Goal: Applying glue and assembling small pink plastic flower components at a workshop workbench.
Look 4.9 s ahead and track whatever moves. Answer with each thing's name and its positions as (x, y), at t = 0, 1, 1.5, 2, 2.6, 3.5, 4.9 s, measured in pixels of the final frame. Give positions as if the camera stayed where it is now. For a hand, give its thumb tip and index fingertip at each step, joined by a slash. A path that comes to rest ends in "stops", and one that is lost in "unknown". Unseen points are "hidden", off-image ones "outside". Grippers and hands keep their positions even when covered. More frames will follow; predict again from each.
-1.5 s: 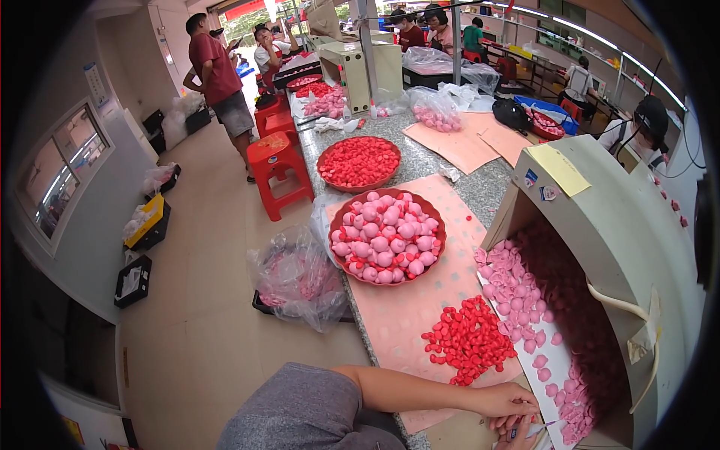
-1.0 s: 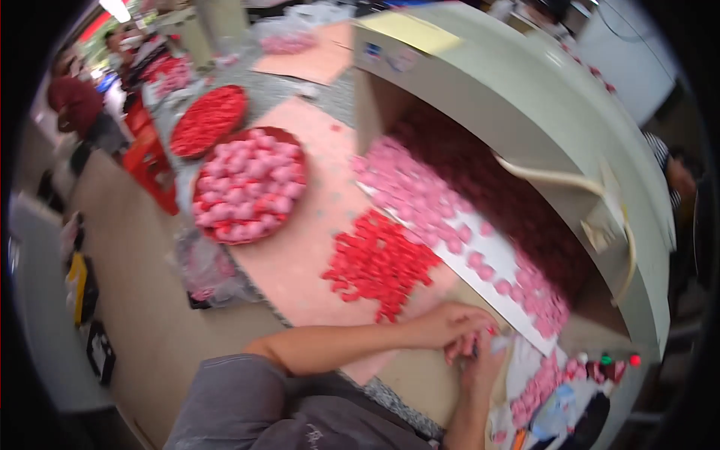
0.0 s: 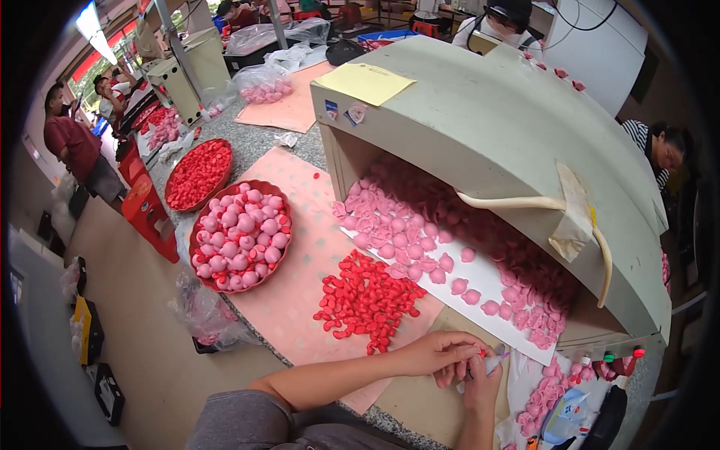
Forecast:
small translucent glue bottle: (481, 369) (482, 366) (467, 374) (491, 362) (512, 366) (502, 364) (501, 364)
pink plastic shell with red piece: (484, 352) (486, 345) (471, 344) (458, 328) (462, 345) hidden (461, 346)
left hand: (472, 350)/(488, 350) (469, 348)/(478, 311) (465, 356)/(481, 330) (443, 308)/(465, 313) (456, 329)/(472, 336) unknown
right hand: (471, 354)/(468, 350) (493, 345)/(480, 349) (484, 352)/(458, 350) (477, 361)/(494, 345) (512, 366)/(517, 362) (498, 362)/(506, 360) (494, 363)/(506, 360)

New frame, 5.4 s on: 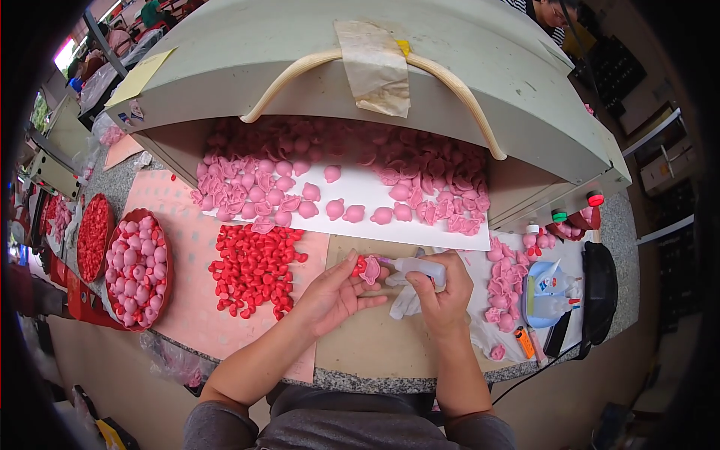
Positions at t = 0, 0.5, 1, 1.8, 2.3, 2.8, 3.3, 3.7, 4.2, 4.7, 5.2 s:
small translucent glue bottle: (421, 271) (421, 271) (419, 274) (426, 273) (430, 269) (432, 269) (431, 270) (426, 272) (427, 272) (429, 273) (457, 276)
pink plastic shell with red piece: (367, 269) (367, 268) (367, 266) (376, 261) (375, 258) (372, 256) stops
left hand: (349, 253)/(377, 261) (350, 253)/(377, 261) (352, 255)/(375, 252) (366, 271)/(372, 239) (366, 270)/(365, 233) (364, 269)/(364, 233) unknown

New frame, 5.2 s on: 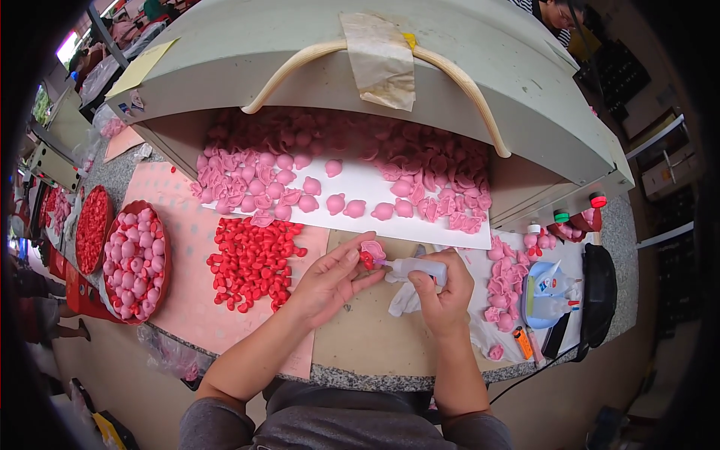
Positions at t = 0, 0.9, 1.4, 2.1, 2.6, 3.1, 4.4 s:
small translucent glue bottle: (457, 274) (502, 281) (507, 295) (454, 329) (462, 324) (426, 294) (425, 292)
pink plastic shell with red piece: (368, 252) (363, 254) (359, 247) (371, 259) (384, 266) (388, 273) (392, 285)
pink plastic half shell: hidden hidden hidden (439, 313) (439, 309) (398, 274) (398, 285)

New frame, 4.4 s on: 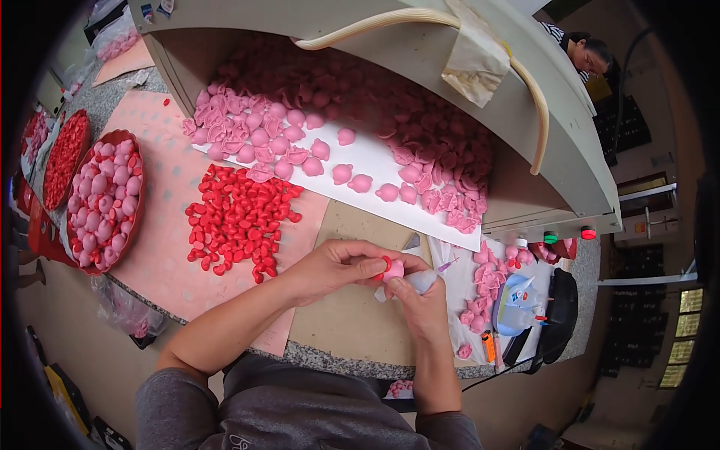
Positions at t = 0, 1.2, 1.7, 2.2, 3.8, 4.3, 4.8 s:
small translucent glue bottle: (420, 281) (409, 272) (411, 272) (407, 270) (408, 277) stops
pink plastic shell with red piece: (388, 269) (369, 251) stops
pink plastic half shell: (395, 270) (372, 249) (372, 249) (379, 245) (383, 255) stops
left hand: (381, 265)/(396, 258) (344, 252)/(354, 239) (345, 251)/(353, 239) (366, 253)/(371, 227) (368, 264)/(374, 240) stops
right hand: (393, 279)/(391, 260) (381, 267)/(391, 248) (380, 267)/(390, 248) (368, 259)/(382, 229) (375, 265)/(381, 239) (379, 264)/(383, 238) (371, 266)/(384, 237)

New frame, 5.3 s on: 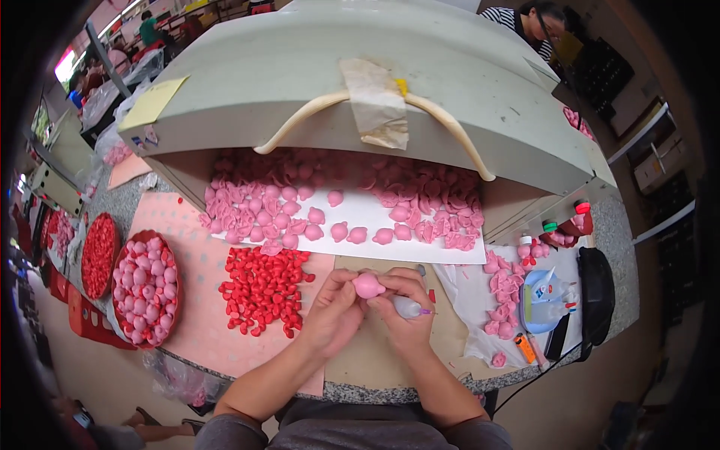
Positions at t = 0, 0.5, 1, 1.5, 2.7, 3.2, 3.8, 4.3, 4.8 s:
small translucent glue bottle: (406, 306) (408, 303) (404, 294) (399, 303) (412, 290) stops
pink plastic half shell: (368, 285) (367, 288) (365, 275) (368, 281) (373, 274) (378, 274) (376, 281) stops
left hand: (346, 287)/(354, 275) (350, 297)/(358, 277) (359, 285)/(364, 264) (357, 289)/(365, 268) (349, 270)/(367, 265) (364, 283)/(370, 264) (364, 291)/(370, 274) stops
right hand: (370, 302)/(380, 279) (374, 302)/(378, 287) (374, 290)/(380, 270) (370, 298)/(381, 272) (381, 292)/(380, 270) (387, 284)/(382, 269) (383, 292)/(379, 280) stops

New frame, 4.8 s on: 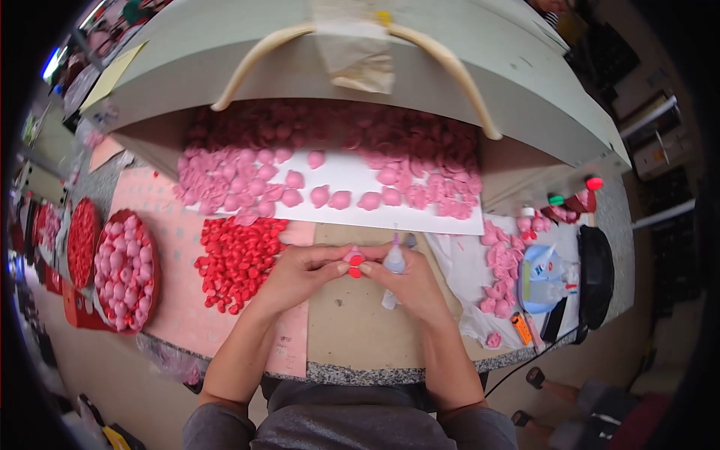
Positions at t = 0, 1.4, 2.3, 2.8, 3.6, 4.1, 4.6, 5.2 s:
small translucent glue bottle: (394, 260) (411, 262) (369, 264) (369, 259) (403, 248) (404, 248) (401, 251) (377, 259)
pink plastic shell with red piece: (354, 261) (372, 265) (332, 267) (338, 262) (366, 252) (366, 254) (362, 254) (339, 265)
left hand: (341, 268)/(349, 249) (358, 273)/(363, 253) (325, 274)/(331, 255) (327, 269)/(335, 250) (352, 262)/(357, 245) (353, 263)/(360, 244) (351, 261)/(357, 244) (330, 272)/(334, 253)
right hand: (365, 266)/(360, 254) (384, 266)/(381, 254) (344, 272)/(341, 258) (349, 271)/(349, 258) (373, 259)/(372, 248) (373, 259)/(375, 251) (370, 258)/(370, 248) (352, 270)/(350, 261)

